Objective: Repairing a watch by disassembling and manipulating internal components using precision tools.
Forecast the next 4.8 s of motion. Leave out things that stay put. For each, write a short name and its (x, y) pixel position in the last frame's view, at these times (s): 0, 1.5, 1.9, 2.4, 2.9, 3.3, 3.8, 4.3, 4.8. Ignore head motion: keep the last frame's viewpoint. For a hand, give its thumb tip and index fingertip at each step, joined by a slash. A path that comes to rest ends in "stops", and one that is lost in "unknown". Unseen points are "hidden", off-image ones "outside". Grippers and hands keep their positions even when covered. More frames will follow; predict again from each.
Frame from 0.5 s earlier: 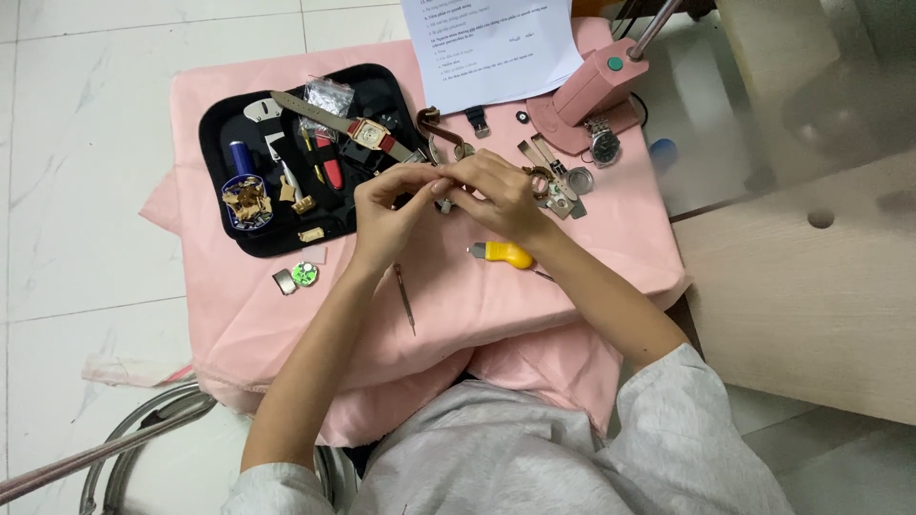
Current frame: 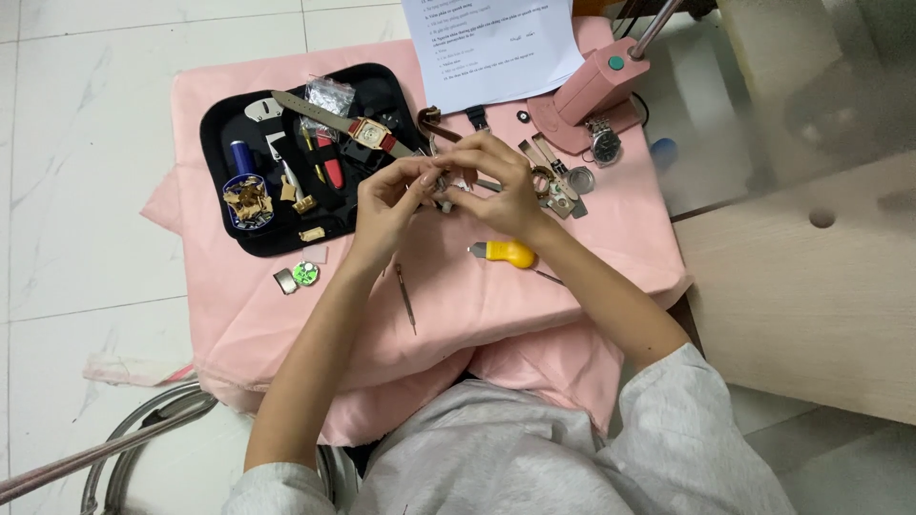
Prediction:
left hand: (434, 173)/(440, 175) (433, 192)/(447, 191) (431, 196)/(442, 181) (423, 192)/(440, 183) (426, 195)/(441, 184) (441, 200)/(446, 188) (443, 196)/(440, 189) (437, 187)/(433, 184) (443, 199)/(441, 193)
right hand: (434, 190)/(434, 157) (436, 199)/(435, 175) (441, 187)/(435, 171) (439, 188)/(435, 171) (437, 194)/(436, 174) (436, 192)/(435, 175) (434, 191)/(432, 176) (441, 187)/(429, 179) (440, 193)/(437, 178)

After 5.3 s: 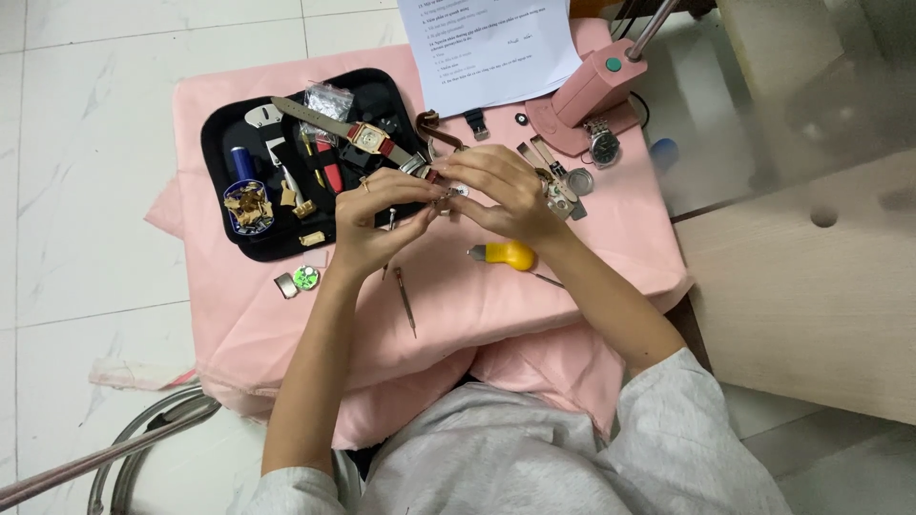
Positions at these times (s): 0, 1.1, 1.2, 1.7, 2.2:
small metal wristwatch with thin band: (442, 199) (419, 207) (424, 209) (443, 221) (447, 220)
left hand: (437, 205)/(435, 196) (421, 211)/(420, 197) (426, 213)/(425, 201) (441, 226)/(440, 216) (437, 237)/(442, 219)
right hand: (440, 191)/(441, 169) (481, 195)/(478, 187) (493, 194)/(494, 192) (466, 200)/(465, 203) (466, 214)/(461, 200)

